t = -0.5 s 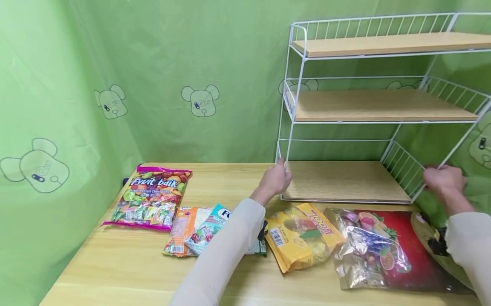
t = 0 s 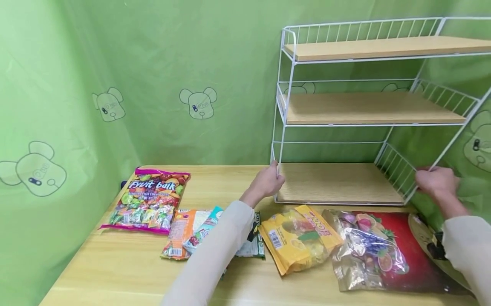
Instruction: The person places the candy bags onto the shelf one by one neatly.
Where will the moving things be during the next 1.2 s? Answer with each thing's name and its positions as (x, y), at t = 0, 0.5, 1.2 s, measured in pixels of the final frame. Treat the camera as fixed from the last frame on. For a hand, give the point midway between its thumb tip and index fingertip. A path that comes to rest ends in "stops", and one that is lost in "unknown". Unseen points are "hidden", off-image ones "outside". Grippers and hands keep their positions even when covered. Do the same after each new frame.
white wire three-tier shelf with wooden boards: (365, 109) (340, 110) (293, 111)
left hand: (289, 168) (272, 170) (237, 171)

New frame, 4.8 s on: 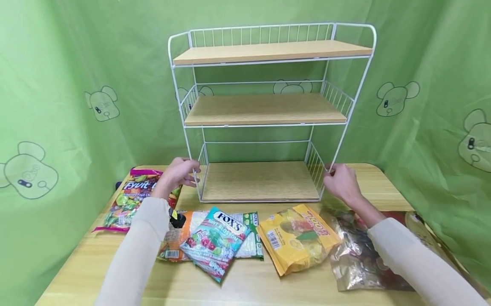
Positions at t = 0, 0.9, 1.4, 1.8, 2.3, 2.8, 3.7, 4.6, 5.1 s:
yellow mango candy bag: (298, 239) (298, 239) (298, 239) (298, 239) (298, 239) (297, 237) (292, 227) stops
right hand: (337, 172) (335, 171) (331, 196) (316, 207) (313, 214) (310, 210) (293, 202) (309, 192) (318, 214)

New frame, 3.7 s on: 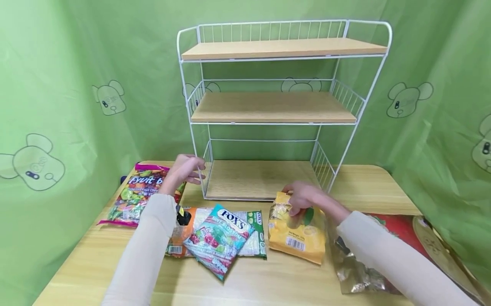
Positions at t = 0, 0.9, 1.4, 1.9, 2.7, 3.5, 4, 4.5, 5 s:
yellow mango candy bag: (297, 228) (297, 227) (297, 226) (296, 226) (296, 223) (294, 219) (291, 217) (293, 216) (293, 195)
right hand: (298, 202) (315, 193) (323, 215) (316, 219) (309, 212) (317, 204) (313, 201) (315, 195) (314, 173)

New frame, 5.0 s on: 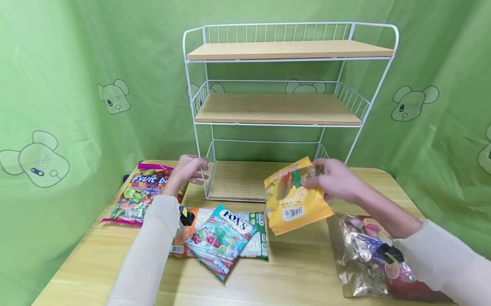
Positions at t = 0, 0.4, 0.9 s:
yellow mango candy bag: (296, 196) (297, 171) (294, 132)
right hand: (317, 175) (318, 142) (317, 103)

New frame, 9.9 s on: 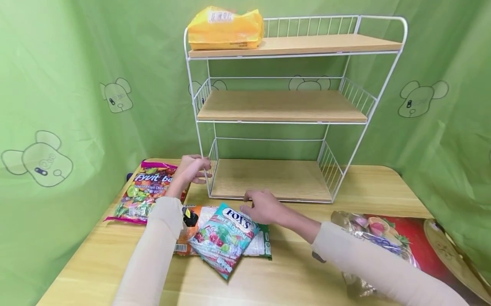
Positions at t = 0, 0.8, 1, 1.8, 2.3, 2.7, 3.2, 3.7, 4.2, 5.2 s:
teal Fox's candy bag: (223, 239) (222, 238) (222, 238) (239, 234) (263, 228) (276, 228) (276, 229) (277, 229) (275, 228) (281, 223)
green and white candy bag: (259, 240) (259, 240) (259, 240) (263, 247) (237, 239) (243, 240) stops
right hand: (254, 204) (251, 221) (251, 221) (266, 212) (291, 206) (302, 207) (310, 207) (313, 230) (302, 227) (306, 207)

